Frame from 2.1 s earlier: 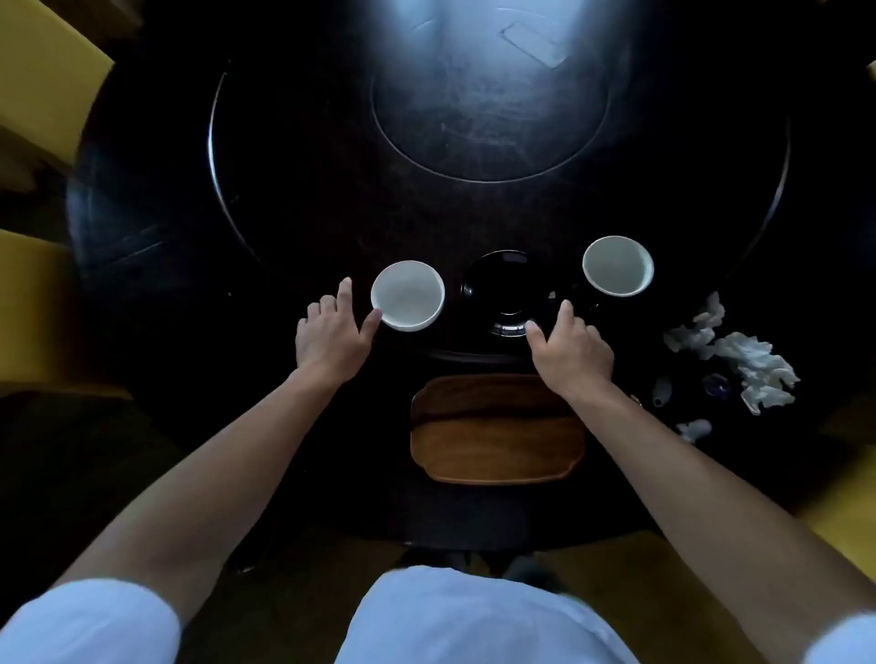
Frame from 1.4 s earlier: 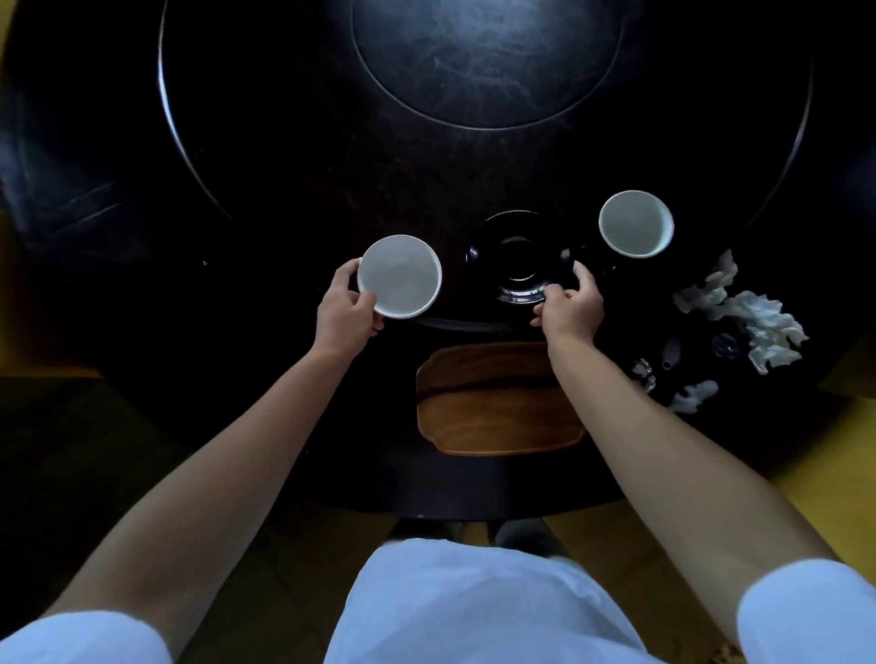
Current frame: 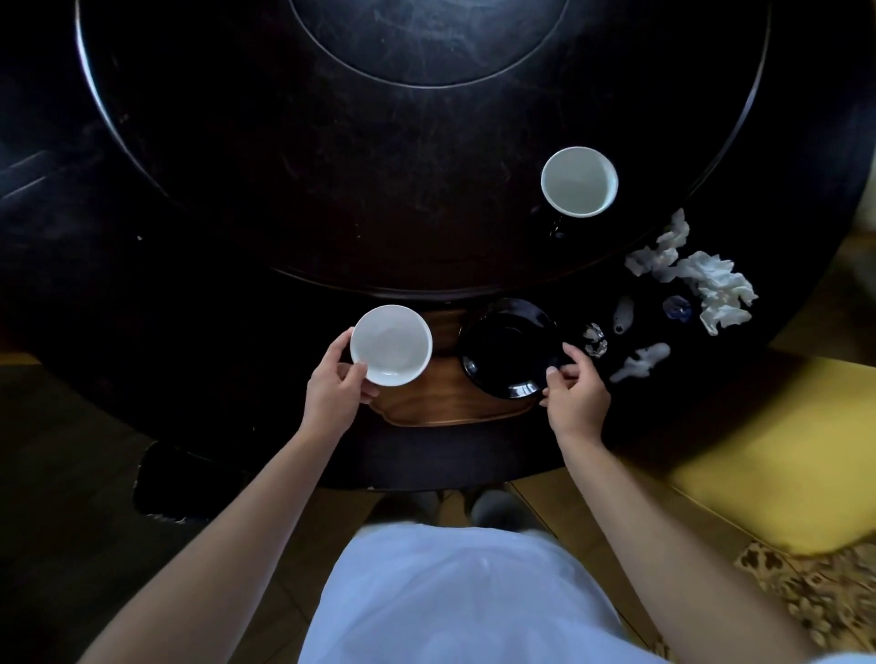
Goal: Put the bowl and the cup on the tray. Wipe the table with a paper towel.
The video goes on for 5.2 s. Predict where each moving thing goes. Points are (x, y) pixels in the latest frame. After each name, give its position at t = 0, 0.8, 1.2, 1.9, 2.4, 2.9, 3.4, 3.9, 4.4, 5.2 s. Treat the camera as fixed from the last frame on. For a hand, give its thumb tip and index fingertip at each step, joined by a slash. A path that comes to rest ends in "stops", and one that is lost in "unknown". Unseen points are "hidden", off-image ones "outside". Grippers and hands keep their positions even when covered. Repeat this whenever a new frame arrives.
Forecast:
black saucer: (511, 348) (502, 382) stops
black cup with white interior: (578, 186) (578, 186) (580, 187) (553, 256) (504, 328) (505, 337) stops
narrow crumpled paper towel: (660, 249) (660, 249) (660, 249) (660, 249) (660, 249) (660, 249) (660, 249) (660, 249) (657, 260) (665, 266)
large crumpled paper towel: (716, 288) (716, 288) (716, 288) (716, 288) (716, 288) (716, 288) (716, 288) (716, 288) (709, 291) (731, 305)
left hand: (359, 363)/(349, 329) (348, 290)/(342, 266) (427, 233)/(422, 194) (422, 233)/(418, 194) (421, 234)/(417, 194) (425, 233)/(422, 195) (505, 227)/(505, 181) (652, 274)/(706, 216) (644, 263)/(665, 247) (653, 274)/(652, 257)
right hand: (556, 370)/(568, 346) (578, 255)/(576, 259) (567, 231)/(557, 242) (557, 307)/(551, 315) (509, 373)/(505, 380) (514, 383)/(512, 398) (678, 338)/(688, 319) (703, 312)/(724, 261) (711, 310)/(715, 286) (723, 317)/(737, 295)

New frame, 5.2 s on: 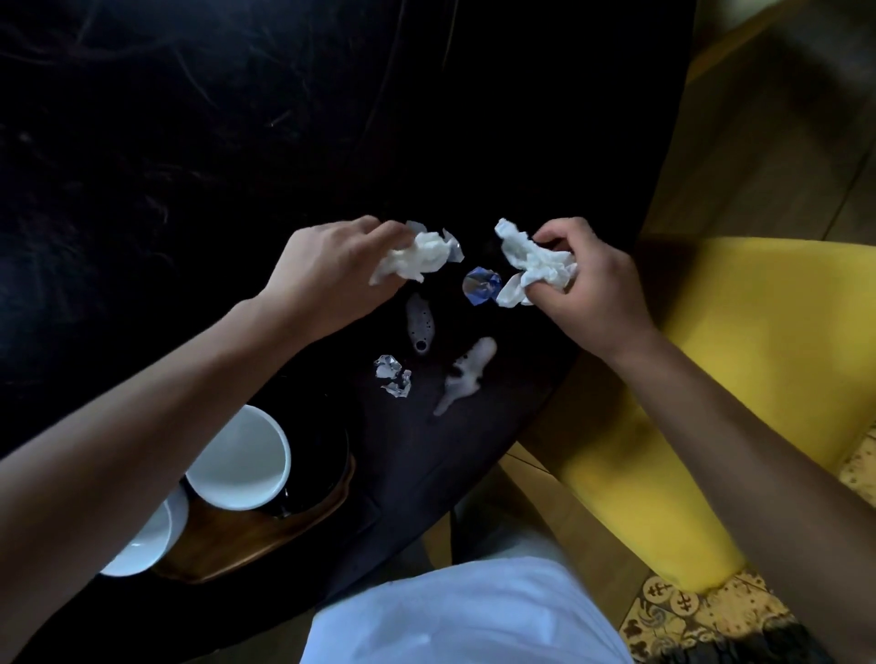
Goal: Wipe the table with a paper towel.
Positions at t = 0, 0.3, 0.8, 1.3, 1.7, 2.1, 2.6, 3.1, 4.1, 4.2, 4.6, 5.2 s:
narrow crumpled paper towel: (422, 252) (428, 255) (434, 252) (358, 277) (271, 326) (185, 400) (98, 548) (181, 601) (184, 557) stops
large crumpled paper towel: (534, 263) (488, 277) (505, 268) (462, 227) (390, 360) (393, 388) (359, 414) (288, 590) (222, 569) (216, 567) (217, 564) (218, 550)
blue wrapper: (480, 285) (470, 289) (490, 276) (435, 241) hidden hidden hidden hidden hidden hidden hidden hidden
crumpled silver foil: (393, 375) (393, 375) (393, 375) (393, 375) (393, 375) (382, 373) (355, 401) (280, 546) (218, 518) (214, 514) (225, 504) (225, 504)
left hand: (407, 272)/(406, 240) (403, 253)/(420, 201) (392, 245)/(388, 255) (341, 294)/(337, 275) (259, 351)/(247, 327) (181, 424)/(167, 409) (94, 584)/(86, 557) (172, 633)/(171, 603) (177, 585)/(160, 559) (175, 586)/(158, 559) (179, 588)/(167, 573) (166, 583)/(169, 568)
right hand: (531, 283)/(541, 241) (478, 295)/(492, 234) (496, 267)/(511, 252) (443, 232)/(461, 228) (387, 374)/(376, 327) (401, 396)/(380, 356) (356, 415)/(363, 393) (283, 569)/(287, 555) (218, 575)/(239, 528) (225, 576)/(237, 532) (240, 556)/(232, 537) (255, 558)/(246, 529)

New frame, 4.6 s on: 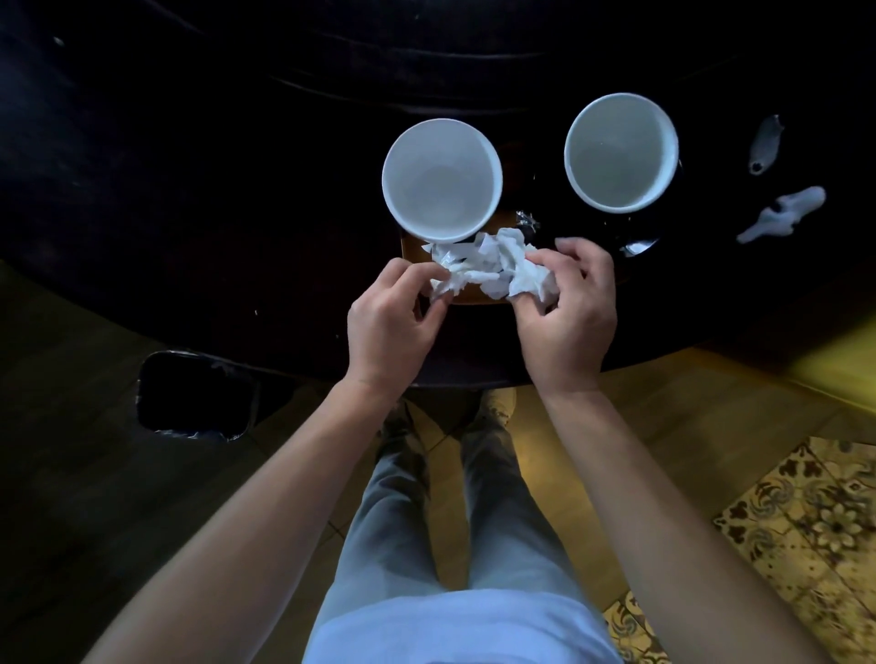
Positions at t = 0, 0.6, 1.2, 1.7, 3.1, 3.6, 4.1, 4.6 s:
large crumpled paper towel: (523, 268) (524, 258) (538, 258) (520, 256) (867, 203) (834, 85) (808, 116) (857, 93)
left hand: (444, 291)/(437, 272) (436, 278)/(439, 269) (464, 137)/(462, 116) (624, 17)/outside (681, 4)/outside (751, 6)/outside outside outside
right hand: (529, 281)/(537, 254) (533, 293)/(549, 254) (547, 306)/(586, 252) (523, 307)/(533, 249) (863, 223)/outside (859, 95)/(848, 78) (830, 131)/(812, 122) outside/(866, 107)

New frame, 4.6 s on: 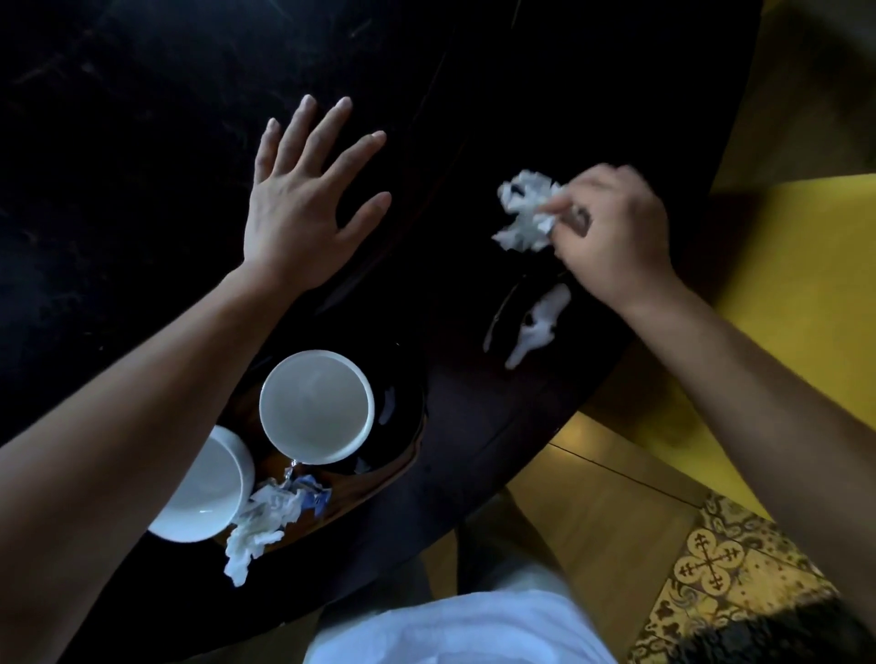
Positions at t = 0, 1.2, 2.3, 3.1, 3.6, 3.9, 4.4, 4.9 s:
large crumpled paper towel: (530, 211) (514, 287) (533, 316) (627, 145) (509, 328) (640, 168) (597, 147) (584, 250)
right hand: (560, 220)/(550, 213) (547, 295)/(531, 280) (558, 328)/(551, 304) (657, 158)/(651, 132) (534, 330)/(519, 310) (661, 153)/(664, 154) (612, 167)/(615, 150) (609, 268)/(608, 236)

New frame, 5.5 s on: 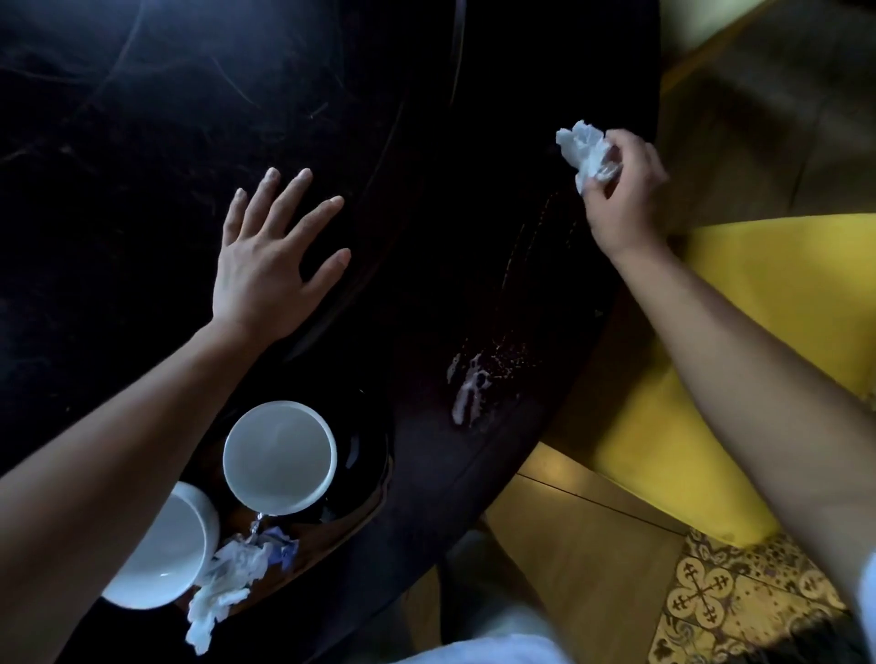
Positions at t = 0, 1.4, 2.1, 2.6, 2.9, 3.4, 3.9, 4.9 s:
large crumpled paper towel: (587, 153) (501, 331) (482, 373) (429, 423) (470, 429) (476, 405) (440, 548) (288, 577)
left hand: (341, 247)/(328, 193) (341, 249)/(330, 194) (341, 247)/(330, 192) (341, 247)/(329, 194) (329, 256)/(321, 205) (268, 299)/(255, 244) (261, 311)/(248, 255) (50, 417)/(16, 370)
right hand: (601, 179)/(604, 150) (529, 340)/(516, 325) (499, 394)/(498, 371) (449, 435)/(441, 417) (486, 438)/(481, 423) (470, 415)/(485, 403) (437, 557)/(447, 544) (307, 598)/(302, 568)

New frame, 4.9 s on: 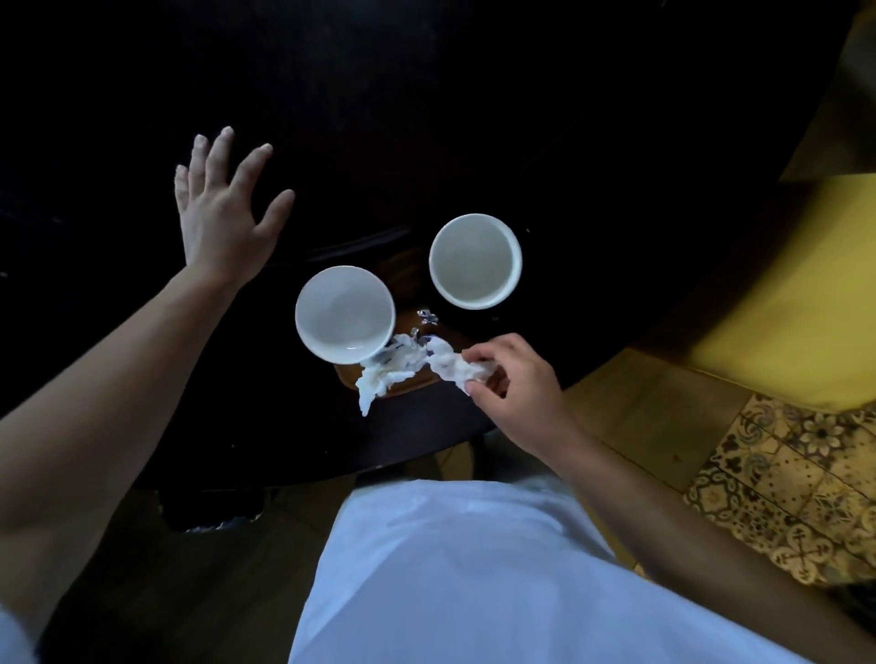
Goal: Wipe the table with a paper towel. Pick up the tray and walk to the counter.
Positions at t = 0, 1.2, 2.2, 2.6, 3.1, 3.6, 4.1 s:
white bowl: (345, 315) (345, 315) (345, 315) (345, 312) (343, 308) (255, 324) outside
black saucer: (479, 316) (479, 316) (479, 316) (498, 297) (497, 289) (476, 275) (336, 400)
black cup with white interior: (475, 263) (475, 263) (475, 263) (476, 259) (474, 255) (443, 230) (190, 340)
wooden tray: (419, 320) (419, 320) (423, 318) (422, 317) (419, 313) (372, 322) (165, 498)
narrow crumpled paper towel: (389, 368) (389, 368) (389, 368) (385, 366) (382, 362) (325, 397) (99, 657)
large crumpled paper towel: (457, 364) (453, 349) (453, 349) (456, 348) (454, 344) (423, 370) (241, 660)
blue wrapper: (431, 355) (431, 355) (431, 355) (428, 351) (425, 347) (386, 367) (215, 571)
left hand: (284, 192)/(259, 147) (270, 360)/(245, 332) (344, 363)/(338, 345) (346, 371)/(330, 335) (343, 370)/(321, 334) (281, 412)/(243, 344) outside
right hand: (470, 383)/(470, 360) (539, 325)/(547, 303) (513, 333)/(522, 295) (511, 342)/(523, 289) (514, 348)/(524, 284) (505, 359)/(522, 269) (459, 531)/(460, 341)

